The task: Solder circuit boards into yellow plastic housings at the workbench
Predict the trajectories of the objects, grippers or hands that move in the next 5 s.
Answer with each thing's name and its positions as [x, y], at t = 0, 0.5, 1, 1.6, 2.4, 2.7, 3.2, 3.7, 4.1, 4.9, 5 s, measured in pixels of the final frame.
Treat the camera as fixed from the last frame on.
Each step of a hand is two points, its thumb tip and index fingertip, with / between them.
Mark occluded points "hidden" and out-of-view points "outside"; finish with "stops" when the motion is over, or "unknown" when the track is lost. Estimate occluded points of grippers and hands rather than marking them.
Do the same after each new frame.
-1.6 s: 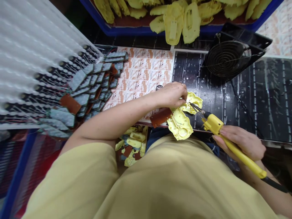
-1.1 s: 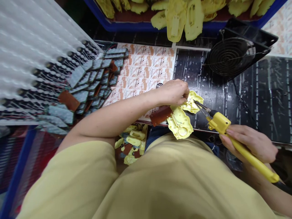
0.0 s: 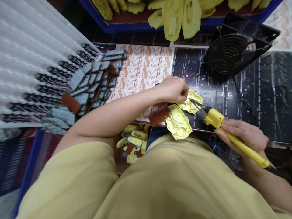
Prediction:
yellow soldering gun: [215, 119] [226, 117] [240, 114] [234, 114] [238, 104] [234, 102] [203, 83] [226, 74] [221, 87] [215, 94] [213, 95]
yellow plastic housing: [178, 123] [178, 123] [178, 123] [127, 140] hidden hidden hidden hidden hidden hidden hidden
yellow plastic housing: [191, 102] [191, 102] [191, 102] [123, 119] hidden hidden hidden hidden hidden hidden hidden
brown and green circuit board: [159, 116] [159, 116] [159, 116] [102, 140] hidden hidden hidden hidden hidden hidden hidden
yellow plastic housing: hidden hidden hidden hidden hidden [180, 47] [181, 91] [195, 99] [197, 115] [190, 115] [190, 115]
yellow plastic housing: hidden hidden hidden hidden hidden [169, 65] [170, 104] [168, 75] [171, 98] stops
yellow plastic housing: hidden hidden hidden hidden hidden [157, 75] [149, 92] [128, 76] [128, 76] [140, 84] [140, 79]
left hand: [181, 98]/[184, 99] [181, 98]/[184, 99] [174, 115]/[184, 93] [110, 148]/[122, 124] [197, 13]/outside [174, 74]/[178, 55] [167, 118]/[171, 97] [161, 77]/[162, 80] [178, 85]/[183, 89] [141, 87]/[147, 78] [142, 82]/[144, 75]
right hand: [214, 127]/[219, 130] [225, 126]/[229, 128] [231, 123]/[255, 115] [228, 120]/[252, 116] [233, 116]/[230, 113] [226, 111]/[231, 105] [197, 104]/[191, 99] [214, 100]/[205, 94] [215, 108]/[207, 103] [199, 118]/[200, 107] [199, 119]/[199, 108]

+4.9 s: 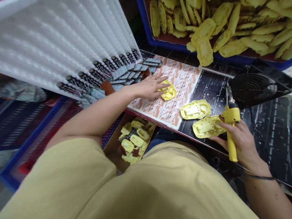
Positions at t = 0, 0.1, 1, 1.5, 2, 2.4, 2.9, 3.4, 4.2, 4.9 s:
yellow soldering gun: [231, 116] [229, 117] [231, 121] [225, 121] [219, 122] [233, 120] [216, 115] [217, 129] [220, 152] [224, 148]
yellow plastic housing: [209, 127] [208, 127] [194, 128] [194, 128] [194, 128] [198, 126] stops
yellow plastic housing: [168, 91] [169, 86] [189, 89] stops
left hand: [166, 92]/[171, 87] [167, 89]/[169, 83] [148, 55]/[151, 54] [135, 16]/[137, 35] [129, 31]/[128, 37] [186, 112]/[188, 115] [191, 120]/[191, 121] [190, 122]/[190, 123] stops
right hand: [210, 134]/[215, 124] [210, 135]/[214, 124] [212, 133]/[222, 121] [209, 138]/[212, 126] [201, 133]/[204, 126] [203, 131]/[210, 123] [197, 130]/[204, 121] unknown

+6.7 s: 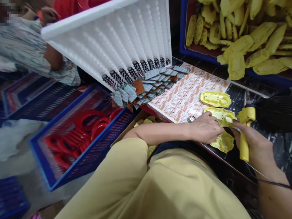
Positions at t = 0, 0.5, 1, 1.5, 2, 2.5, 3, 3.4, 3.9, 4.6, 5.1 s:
yellow soldering gun: [246, 116] [247, 117] [234, 109] [236, 110] [236, 110] [238, 110] outside [256, 149] [267, 151] [259, 152] [251, 149]
yellow plastic housing: [220, 117] [219, 117] [217, 116] [218, 117] [217, 117] [219, 116] [226, 122] stops
brown and green circuit board: hidden hidden [172, 64] [160, 66] [163, 73] [178, 94] [196, 119] stops
left hand: [217, 135]/[214, 135] [177, 68]/[178, 68] [173, 39]/[170, 54] [165, 34]/[172, 58] [175, 53]/[164, 58] [207, 95]/[204, 94] [218, 115]/[220, 118] [215, 115]/[217, 119] [217, 116]/[218, 119] [217, 117]/[218, 119] [216, 119]/[216, 121]
right hand: [232, 130]/[229, 125] [232, 129]/[229, 123] [222, 123]/[221, 119] [222, 124]/[222, 119] [221, 124]/[221, 119] [222, 124]/[223, 119] [286, 170]/outside [252, 157]/[261, 162] [255, 157]/[268, 165] [256, 159]/[269, 155] [244, 158]/[256, 163]

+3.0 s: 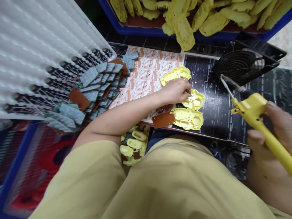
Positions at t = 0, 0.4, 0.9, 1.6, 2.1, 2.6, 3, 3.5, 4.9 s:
yellow soldering gun: [251, 108] [220, 114] [227, 113] [222, 116] [216, 117] [224, 115] [231, 109] [233, 110] [229, 106]
yellow plastic housing: [187, 119] [187, 119] [187, 119] [187, 119] [187, 119] [187, 119] [187, 119] [176, 124] hidden
yellow plastic housing: [190, 99] [190, 99] [190, 99] [190, 99] [190, 99] [190, 99] [190, 99] [178, 101] hidden
yellow plastic housing: [184, 33] [184, 33] [184, 33] [184, 33] [184, 33] [184, 33] [184, 33] [184, 33] [171, 58]
brown and green circuit board: [163, 120] [163, 120] [163, 120] [163, 120] [163, 120] [163, 120] [163, 120] [155, 126] hidden
left hand: [184, 95]/[187, 97] [182, 96]/[185, 98] [183, 96]/[186, 98] [183, 97]/[186, 98] [183, 99]/[184, 101] [183, 99]/[184, 100] [181, 98]/[185, 88] [159, 125]/[168, 108] [177, 67]/[175, 58]
right hand: [241, 125]/[267, 105] [219, 123]/[225, 125] [221, 122]/[230, 125] [222, 123]/[228, 117] [213, 126]/[221, 128] [226, 124]/[231, 125] [226, 119]/[242, 109] [232, 116]/[237, 111] [226, 115]/[237, 108]

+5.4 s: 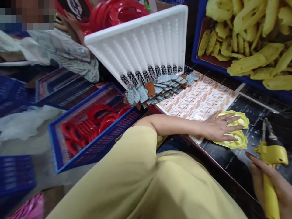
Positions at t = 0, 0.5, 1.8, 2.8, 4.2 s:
yellow soldering gun: hidden hidden [262, 150] [265, 158] outside
left hand: [232, 136]/[238, 125] [163, 80]/[164, 74] [226, 140]/[224, 139] [244, 130]/[232, 131] [225, 140]/[223, 141]

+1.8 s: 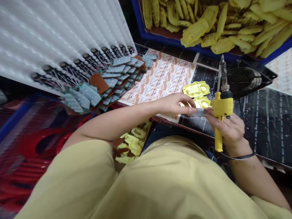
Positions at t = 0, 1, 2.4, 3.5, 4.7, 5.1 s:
yellow soldering gun: [222, 107] [225, 112] [249, 135] [236, 133] [226, 135] [232, 133]
left hand: [197, 110]/[196, 110] [207, 95]/[199, 101] [197, 111]/[196, 112] [197, 111]/[196, 112] [193, 110]/[191, 112] [194, 110]/[191, 113]
right hand: [208, 118]/[201, 117] [203, 124]/[207, 121] [261, 146]/[267, 136] [234, 144]/[241, 141] [225, 143]/[230, 140] unknown

